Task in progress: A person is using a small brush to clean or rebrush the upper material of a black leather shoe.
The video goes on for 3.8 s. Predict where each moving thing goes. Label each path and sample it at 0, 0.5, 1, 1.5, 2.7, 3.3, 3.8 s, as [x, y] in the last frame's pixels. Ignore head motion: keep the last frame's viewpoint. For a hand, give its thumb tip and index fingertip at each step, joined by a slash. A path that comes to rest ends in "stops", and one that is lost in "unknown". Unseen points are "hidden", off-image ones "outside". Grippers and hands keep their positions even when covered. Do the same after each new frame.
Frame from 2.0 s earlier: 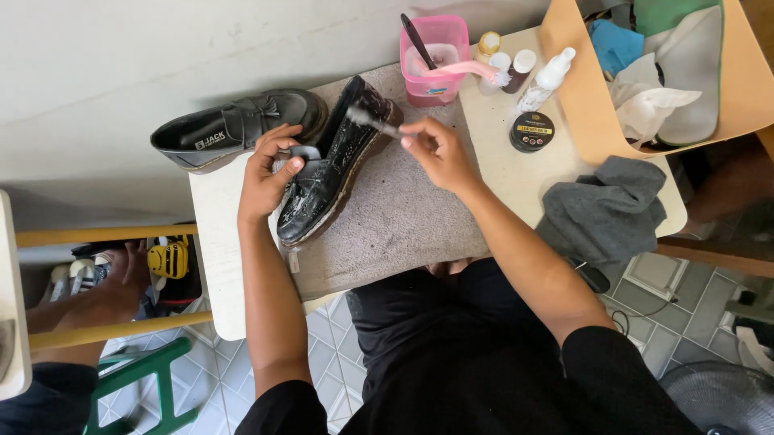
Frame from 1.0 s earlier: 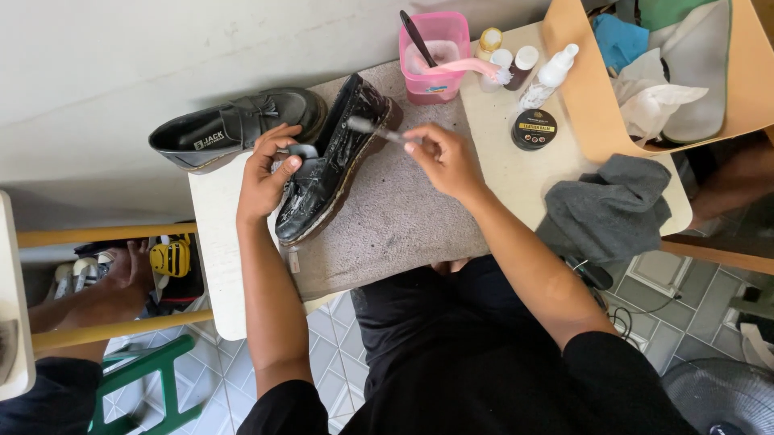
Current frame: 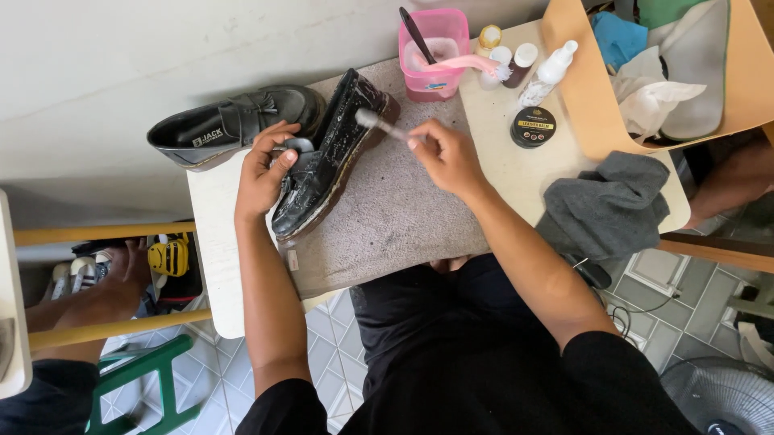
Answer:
black leather tassel loafer: [329, 156] [332, 157] [335, 157] [336, 160] [334, 158] [339, 163] [351, 179]
clear gray toothbrush: [394, 130] [386, 136] [373, 163] [387, 154] [354, 215] [360, 199] [389, 203]
left hand: [296, 150]/[295, 143] [301, 153]/[298, 145] [301, 152]/[299, 145] [303, 154]/[299, 147] [301, 152]/[298, 146] [310, 159]/[302, 151] [338, 181]/[326, 170]
right hand: [412, 142]/[409, 137] [404, 145]/[401, 139] [394, 161]/[389, 155] [405, 162]/[403, 154] [375, 217]/[371, 211] [375, 211]/[371, 203] [407, 212]/[402, 204]

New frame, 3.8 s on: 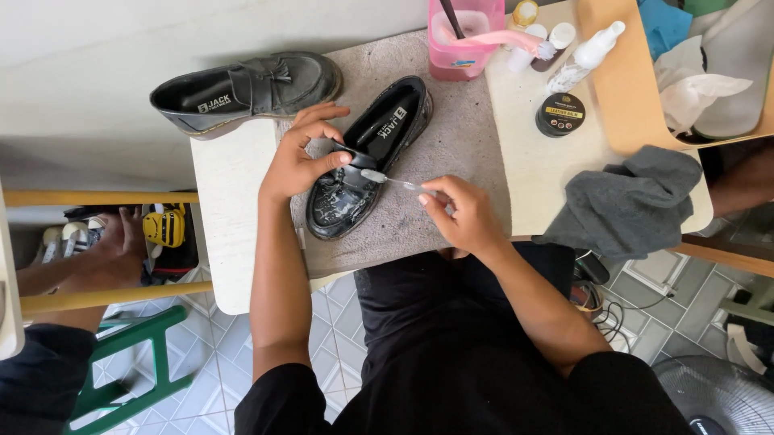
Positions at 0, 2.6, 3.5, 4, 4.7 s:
black leather tassel loafer: [366, 157] [405, 136] stops
clear gray toothbrush: [405, 185] hidden [403, 194] [401, 171] [420, 202]
left hand: [353, 159]/[341, 146] [343, 114]/[332, 98] [325, 108]/[351, 92] stops

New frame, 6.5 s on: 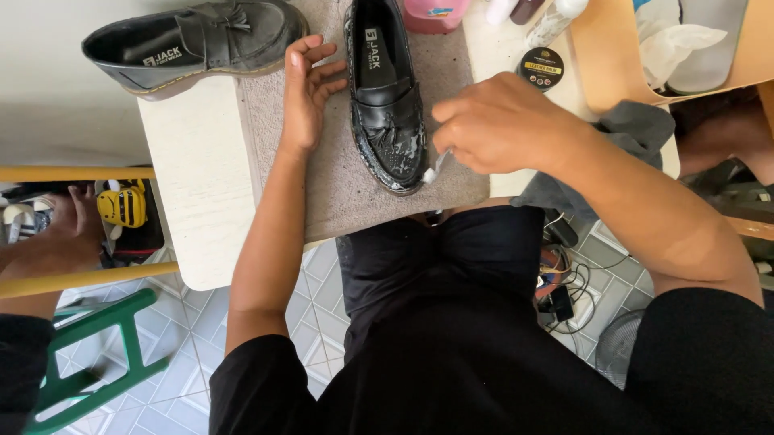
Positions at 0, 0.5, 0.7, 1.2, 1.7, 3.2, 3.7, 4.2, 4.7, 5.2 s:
clear gray toothbrush: [441, 158] [439, 151] [428, 164] [461, 137] [468, 179] hidden hidden hidden [438, 157] [420, 141]
left hand: [292, 57]/[321, 43] [291, 60]/[319, 44] [292, 58]/[320, 42] [291, 59]/[319, 45] [291, 61]/[320, 47] [407, 139]/[387, 96] [392, 111]/[392, 109] [389, 122]/[368, 82] [382, 120]/[379, 89] [383, 116]/[366, 86]
right hand: [458, 147]/[449, 154] [458, 136]/[449, 150] [446, 144]/[438, 156] [488, 139]/[479, 132] [481, 190]/[475, 182] unknown

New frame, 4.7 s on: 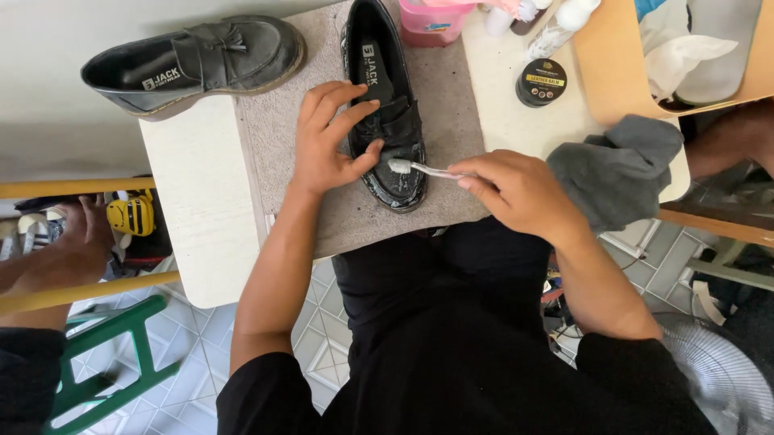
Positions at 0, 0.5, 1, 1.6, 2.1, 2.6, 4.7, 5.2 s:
clear gray toothbrush: [438, 173] [419, 156] [411, 156] [436, 182] [442, 198] [432, 172] hidden hidden
left hand: [379, 137]/[376, 107] [380, 134]/[363, 104] [380, 131]/[365, 104] [381, 130]/[355, 114] [381, 128]/[354, 114] [379, 127]/[355, 113] [336, 100]/[331, 85] [337, 96]/[333, 82]
right hand: [465, 179]/[451, 167] [443, 170]/[433, 168] [438, 169]/[428, 165] [462, 191]/[456, 187] [468, 193]/[462, 188] [456, 179]/[449, 174] unknown

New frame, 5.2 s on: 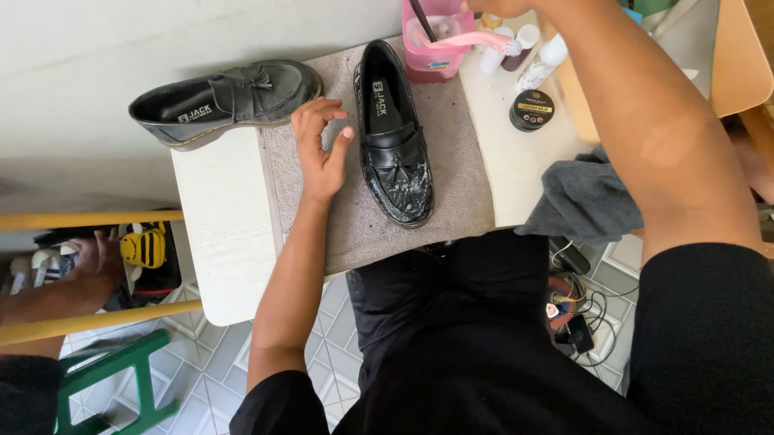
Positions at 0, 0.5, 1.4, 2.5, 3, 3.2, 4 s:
clear gray toothbrush: hidden hidden [427, 181] [426, 187] [427, 187] [420, 178] [408, 170]
left hand: [350, 126]/[347, 115] [349, 127]/[350, 122] [352, 130]/[356, 123] stops

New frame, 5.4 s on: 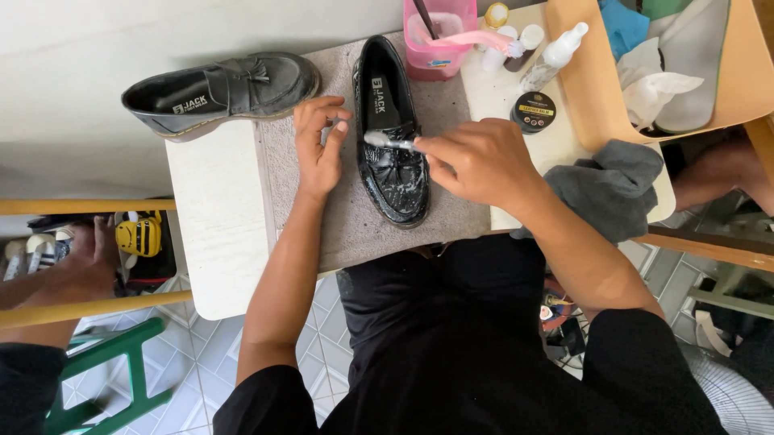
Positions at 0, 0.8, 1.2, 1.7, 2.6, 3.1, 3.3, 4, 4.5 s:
clear gray toothbrush: [409, 145] [417, 170] [409, 170] [422, 137] [455, 117] [440, 133] [440, 130] [434, 162] [421, 164]
right hand: [431, 152]/[419, 151] [438, 172]/[434, 173] [430, 168]/[427, 172] [444, 152]/[440, 152] [474, 133]/[464, 121] [465, 135]/[454, 126] [464, 131]/[453, 123] [453, 172]/[442, 160] [449, 174]/[435, 165]

